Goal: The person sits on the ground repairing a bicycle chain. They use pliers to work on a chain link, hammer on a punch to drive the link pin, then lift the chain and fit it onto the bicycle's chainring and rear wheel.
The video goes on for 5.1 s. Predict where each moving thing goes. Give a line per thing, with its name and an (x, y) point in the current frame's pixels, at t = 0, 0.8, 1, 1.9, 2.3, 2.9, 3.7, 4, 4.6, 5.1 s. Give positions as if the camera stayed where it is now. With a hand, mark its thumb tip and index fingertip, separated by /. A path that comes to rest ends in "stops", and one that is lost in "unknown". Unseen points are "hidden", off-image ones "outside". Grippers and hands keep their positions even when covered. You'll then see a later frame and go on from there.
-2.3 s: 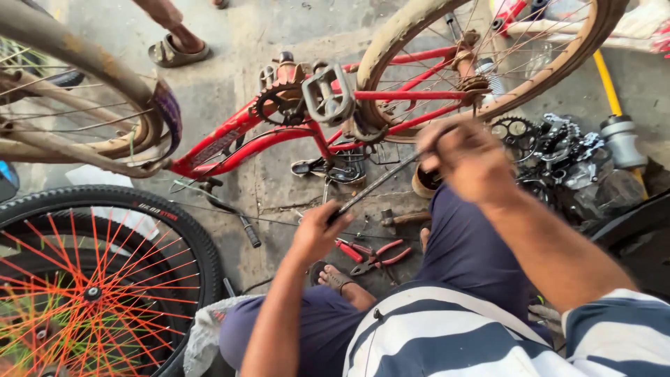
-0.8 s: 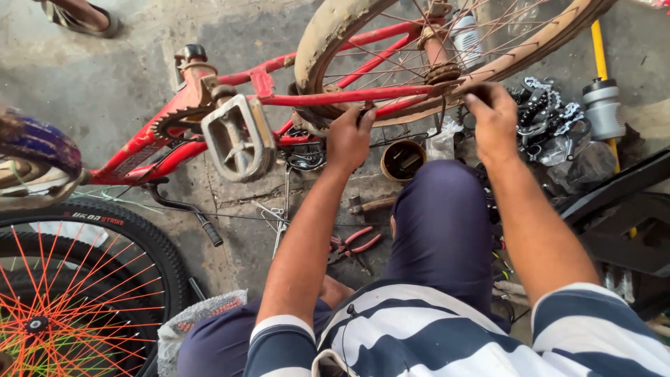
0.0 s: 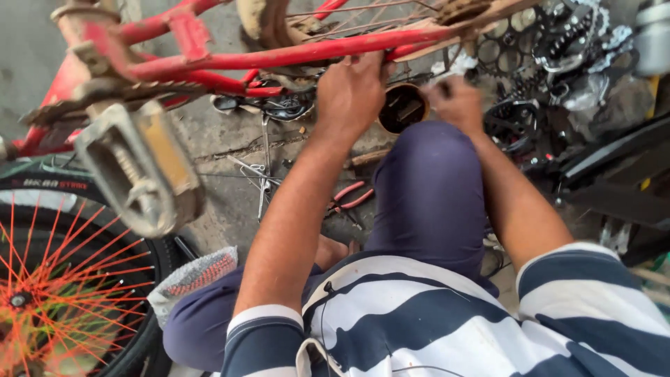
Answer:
bicycle chain: hidden (351, 109) (353, 113) (378, 93) (350, 95) (402, 81) (355, 57) (405, 93) (296, 120) (294, 95)
round yellowish container: (403, 108) (525, 213) (529, 241) (534, 230) stops
left hand: (390, 60)/(379, 50) (346, 65)/(347, 60) (357, 68)/(351, 63) (356, 40)/(345, 37) (359, 44)/(352, 43) (402, 72)/(393, 79) (440, 42)/(429, 38) (374, 133)/(370, 110) (203, 213)/(186, 189) (147, 216)/(139, 201)
right hand: (422, 84)/(442, 84) (553, 219)/(553, 224) (554, 240)/(556, 246) (414, 88)/(403, 72) (377, 48)/(371, 50) (423, 72)/(419, 66) (454, 21)/(441, 14) (460, 6)/(455, 5) (530, 10)/(530, 6) (599, 93)/(598, 85)

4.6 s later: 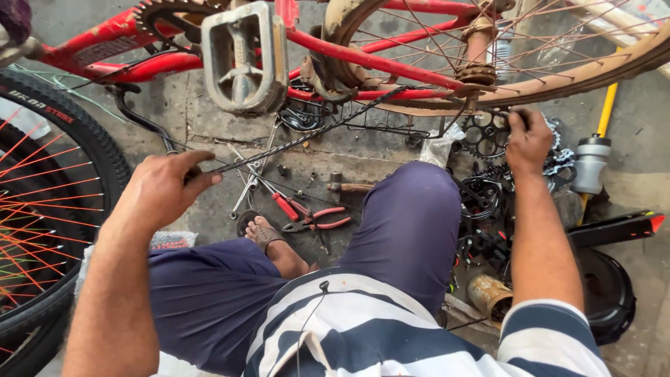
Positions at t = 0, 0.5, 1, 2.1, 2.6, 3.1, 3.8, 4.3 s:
bicycle chain: (319, 130) (327, 109) (314, 125) (273, 133) (261, 118) (271, 132) (275, 124) (271, 115)
left hand: (215, 177)/(206, 152) (159, 163)/(156, 148) (142, 185)/(131, 169) (101, 206)/(89, 178) (79, 172)/(61, 160) (16, 173)/(12, 164) outside (41, 169)/(49, 162)
right hand: (514, 112)/(514, 110) (554, 189)/(553, 183) (521, 202)/(513, 195) (463, 147)/(464, 141) unknown

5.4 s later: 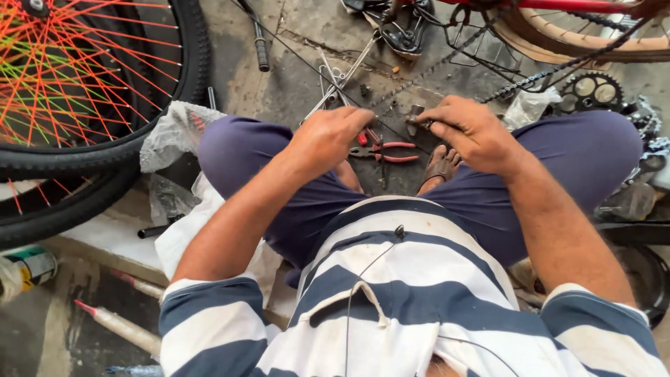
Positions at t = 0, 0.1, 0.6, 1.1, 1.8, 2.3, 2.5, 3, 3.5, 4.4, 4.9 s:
bicycle chain: (434, 65) (428, 62) (418, 51) (414, 47) (403, 61) (399, 65) (402, 63) (416, 91) (406, 75) (411, 71) (419, 77)
red-handled pliers: (382, 152) (382, 152) (382, 152) (382, 152) (382, 152) (382, 152) (382, 152) (382, 152) (379, 157) (408, 136) (395, 129)
left hand: (353, 135)/(371, 118) (348, 129)/(361, 115) (393, 135)/(400, 119) (401, 118)/(401, 109) (400, 128)/(397, 125) (394, 129)/(395, 117) (395, 126)/(396, 117) (382, 111)/(377, 105) (367, 87)/(363, 87) (363, 75)/(365, 78) (366, 84)/(368, 87)
right hand: (436, 131)/(424, 123) (433, 126)/(425, 113) (425, 121)/(423, 108) (422, 114)/(421, 102) (412, 122)/(411, 112) (414, 121)/(413, 110) (412, 128)/(410, 109) (398, 153)/(393, 145) (381, 162)/(391, 158) (399, 162)/(393, 145) (391, 154)/(384, 127)

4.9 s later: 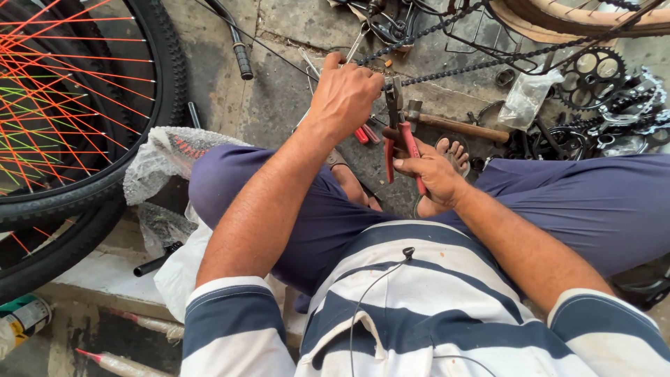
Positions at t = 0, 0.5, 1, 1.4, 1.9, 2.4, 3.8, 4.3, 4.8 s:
bicycle chain: (424, 79) (423, 85) (423, 84) (426, 85) (421, 65) (427, 57) (437, 51) (432, 57) (436, 68)
red-handled pliers: (400, 134) (401, 136) (400, 135) (402, 136) (406, 142) (414, 137) (428, 114) (417, 118) (420, 133)
left hand: (366, 90)/(368, 94) (364, 94)/(368, 98) (365, 94)/(372, 97) (369, 97)/(372, 101) (381, 85)/(376, 81) (383, 83)/(380, 76) (401, 76)/(397, 67) (398, 79)/(396, 64) (394, 94)/(397, 82)
right hand: (399, 163)/(387, 133) (397, 172)/(384, 149) (400, 169)/(383, 139) (399, 174)/(384, 158) (414, 176)/(396, 149) (422, 170)/(430, 157) (421, 144)/(436, 117) (406, 155)/(417, 127) (428, 158)/(416, 142)

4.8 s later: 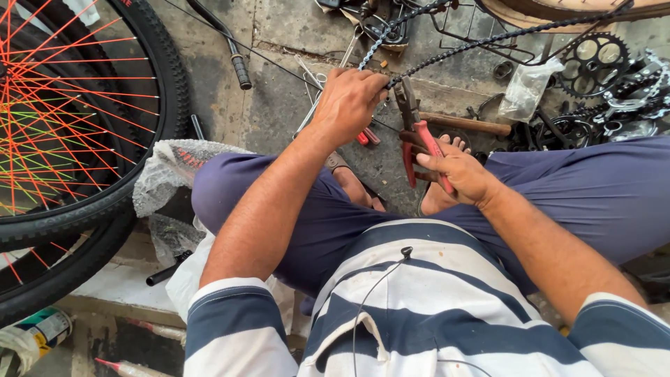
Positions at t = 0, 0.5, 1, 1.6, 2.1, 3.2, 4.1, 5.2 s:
bicycle chain: (424, 65) (429, 65) (435, 62) (425, 73) (463, 80) (429, 84) (412, 109) (404, 98)
red-handled pliers: (416, 131) (413, 127) (412, 123) (394, 153) stops
left hand: (385, 94)/(386, 82) (383, 97)/(385, 87) (371, 97)/(379, 93) (368, 97)/(369, 93) (377, 129)/(376, 117) (395, 128)/(392, 118) (420, 108)/(421, 110) (403, 96)/(404, 100)
right hand: (425, 155)/(413, 140) (418, 166)/(404, 145) (422, 166)/(401, 147) (391, 169)/(390, 159) (409, 110)/(406, 96) (415, 118)/(419, 113) (435, 120)/(442, 119) (586, 234)/(633, 228)

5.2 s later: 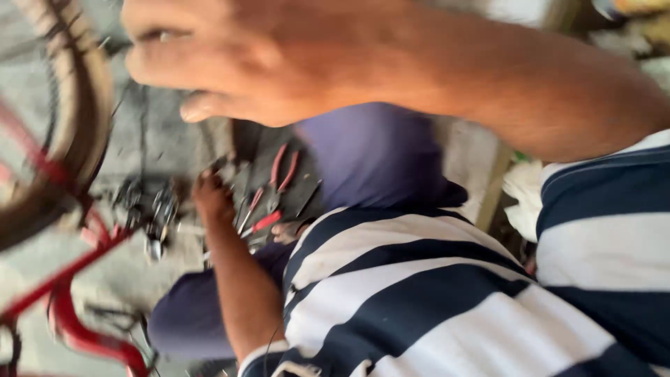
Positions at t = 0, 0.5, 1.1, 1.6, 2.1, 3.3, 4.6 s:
bicycle chain: (215, 165) (192, 93) (208, 138) (200, 141) (205, 148) (214, 146) (215, 143)
wooden-handled hammer: (220, 141) (220, 141) (220, 141) (220, 141) (232, 110) (262, 176) (241, 177)
left hand: (212, 169)/(217, 165) (200, 141)/(209, 140) (211, 159)/(221, 161) (199, 164)/(211, 162) (205, 170)/(217, 167) (209, 158)/(219, 158) (215, 153)/(214, 152)
right hand: (252, 101)/(223, 61) (446, 155)/(451, 144) (389, 99)/(398, 95) (248, 58)/(243, 32) (229, 130)/(226, 128) (236, 157)/(248, 141) (212, 153)/(202, 145)

